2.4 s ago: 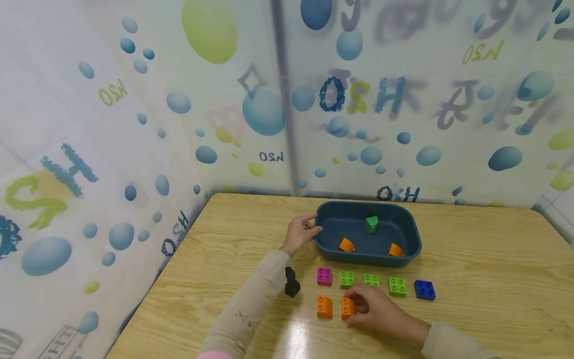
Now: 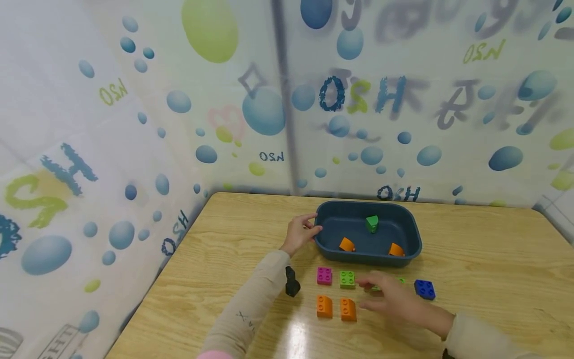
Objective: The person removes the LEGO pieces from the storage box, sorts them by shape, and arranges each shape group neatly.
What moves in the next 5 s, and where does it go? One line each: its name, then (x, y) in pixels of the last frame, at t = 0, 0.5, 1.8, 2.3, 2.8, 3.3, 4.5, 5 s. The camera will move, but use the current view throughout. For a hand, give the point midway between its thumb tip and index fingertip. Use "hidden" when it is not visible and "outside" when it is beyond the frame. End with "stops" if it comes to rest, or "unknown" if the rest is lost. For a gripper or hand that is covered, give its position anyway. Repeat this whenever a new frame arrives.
right hand: (350, 294) (362, 247) (367, 223) (368, 226) (368, 229) (368, 228) (368, 229) (372, 226)

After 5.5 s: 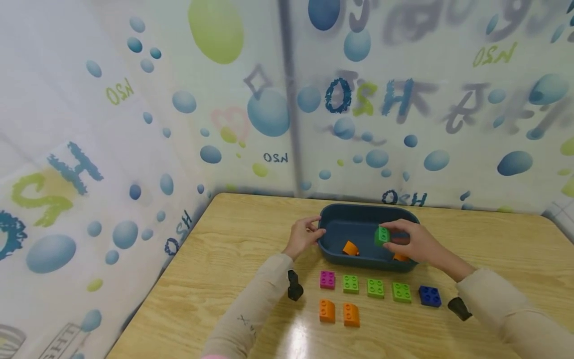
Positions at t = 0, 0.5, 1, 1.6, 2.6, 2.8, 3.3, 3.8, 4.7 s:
dark green curved LEGO brick: (383, 235) (382, 270) (376, 304) (376, 316) stops
right hand: (377, 238) (378, 273) (371, 305) (368, 316) (369, 318) (369, 318) (373, 298) (360, 260) (345, 243)

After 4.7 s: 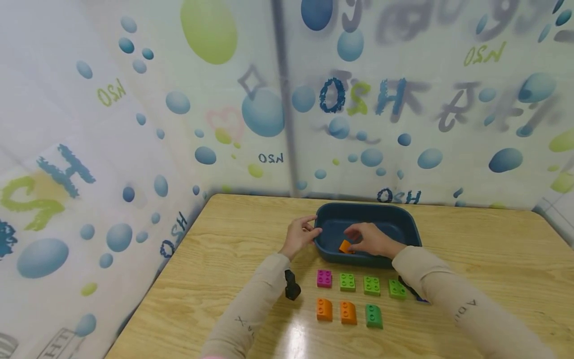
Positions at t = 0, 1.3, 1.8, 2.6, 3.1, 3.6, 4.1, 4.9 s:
orange curved LEGO brick: (345, 246) (345, 242) (348, 238) (369, 256) (387, 290) (405, 307) (407, 315) (407, 317)
right hand: (341, 242) (339, 244) (342, 238) (364, 254) (380, 290) (396, 306) (398, 316) (394, 318)

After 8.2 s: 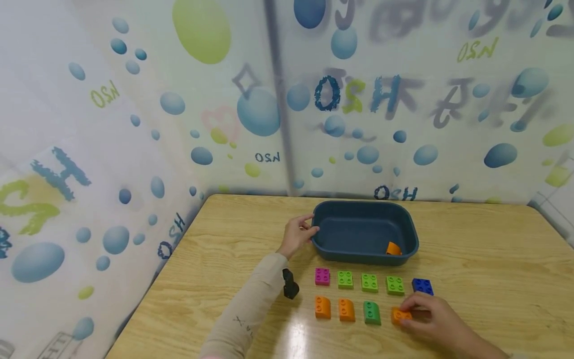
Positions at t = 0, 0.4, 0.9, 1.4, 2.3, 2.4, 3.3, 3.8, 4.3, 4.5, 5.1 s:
right hand: (395, 316) (396, 313) (394, 314) (394, 312) (391, 312) (391, 312) (392, 313) (393, 314) (397, 305) (402, 280) (386, 239)

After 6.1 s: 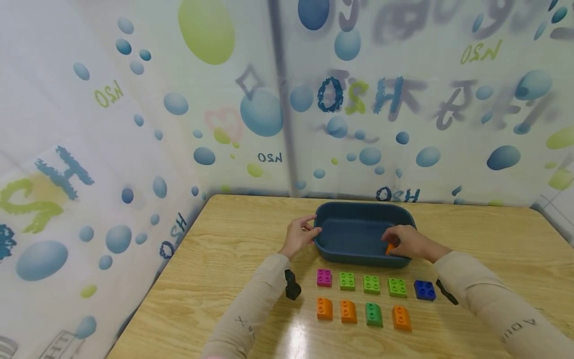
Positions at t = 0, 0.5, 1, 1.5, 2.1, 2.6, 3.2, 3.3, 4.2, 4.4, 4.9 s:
orange curved LEGO brick: (391, 247) (376, 243) (375, 241) (375, 241) (377, 231) (401, 233) (426, 276) (430, 284) (434, 318) stops
right hand: (380, 249) (367, 239) (368, 241) (369, 246) (370, 232) (393, 231) (418, 271) (422, 279) (423, 316) (426, 319) (418, 320)

